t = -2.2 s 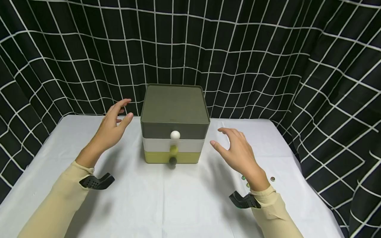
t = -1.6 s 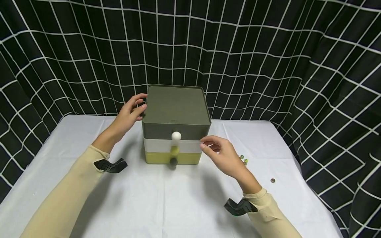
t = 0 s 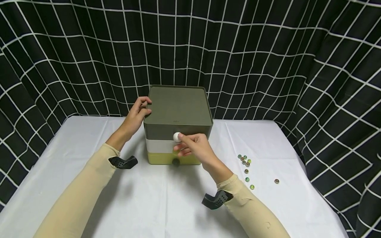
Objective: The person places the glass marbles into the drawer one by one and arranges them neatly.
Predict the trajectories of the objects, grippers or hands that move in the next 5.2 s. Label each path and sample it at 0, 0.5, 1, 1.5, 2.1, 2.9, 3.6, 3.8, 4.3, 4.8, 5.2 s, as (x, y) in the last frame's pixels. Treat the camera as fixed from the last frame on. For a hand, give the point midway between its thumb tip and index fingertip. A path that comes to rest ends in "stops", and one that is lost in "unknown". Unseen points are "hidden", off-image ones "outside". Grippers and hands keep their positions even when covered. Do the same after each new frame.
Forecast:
dark green drawer with white knob: (178, 132) (178, 132) (178, 133) (178, 135) (178, 138) (178, 143) (178, 146) (179, 146) (179, 149) (178, 153) (179, 158)
right hand: (186, 138) (186, 137) (187, 137) (187, 139) (187, 143) (186, 148) (187, 151) (187, 152) (187, 155) (187, 158) (187, 162)

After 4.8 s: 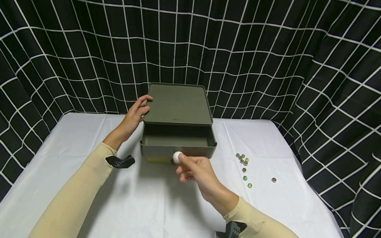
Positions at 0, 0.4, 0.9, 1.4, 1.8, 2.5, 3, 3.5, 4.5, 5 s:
dark green drawer with white knob: (178, 151) (179, 156) (179, 162) (178, 168) stops
right hand: (186, 156) (186, 161) (186, 167) (187, 173) (187, 175) (197, 183) (219, 176) (236, 160) (251, 127) (247, 134)

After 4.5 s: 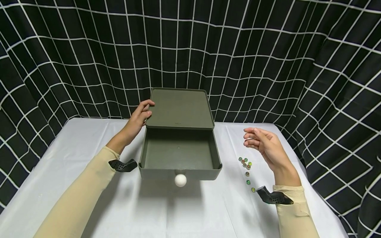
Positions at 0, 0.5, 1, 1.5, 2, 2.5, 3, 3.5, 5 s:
green glass marble: (240, 159) (240, 159) (240, 159) (240, 159) (240, 159) (239, 160) (240, 160) (242, 151) (237, 134)
right hand: (252, 130) (249, 138) (246, 147) (245, 152) (244, 154) (243, 155) (244, 155) (245, 146) (241, 134)

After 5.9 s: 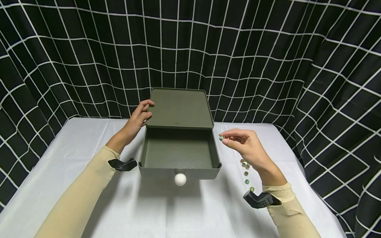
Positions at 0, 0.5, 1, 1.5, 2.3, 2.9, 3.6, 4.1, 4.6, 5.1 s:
green glass marble: (221, 138) (213, 140) (205, 142) (203, 142) (198, 163) hidden hidden hidden hidden hidden
right hand: (228, 137) (219, 139) (212, 141) (210, 141) (216, 138) (231, 136) (249, 135) (248, 139) (248, 145) (247, 152)

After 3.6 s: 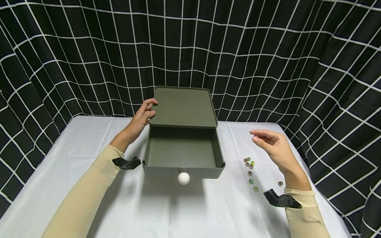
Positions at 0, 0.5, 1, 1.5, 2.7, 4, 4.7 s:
green glass marble: (248, 159) (248, 159) (248, 159) (248, 159) (249, 158) (250, 143) (245, 141)
right hand: (254, 135) (252, 138) (252, 144) (251, 151) (251, 155) (252, 139) (248, 139)

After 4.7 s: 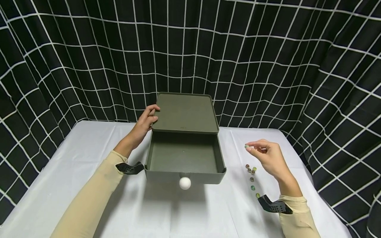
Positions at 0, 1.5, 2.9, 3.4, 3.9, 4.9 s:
green glass marble: (246, 146) (218, 145) (206, 148) (205, 148) (201, 170) hidden
right hand: (249, 144) (224, 145) (213, 147) (212, 147) (217, 145) (247, 148)

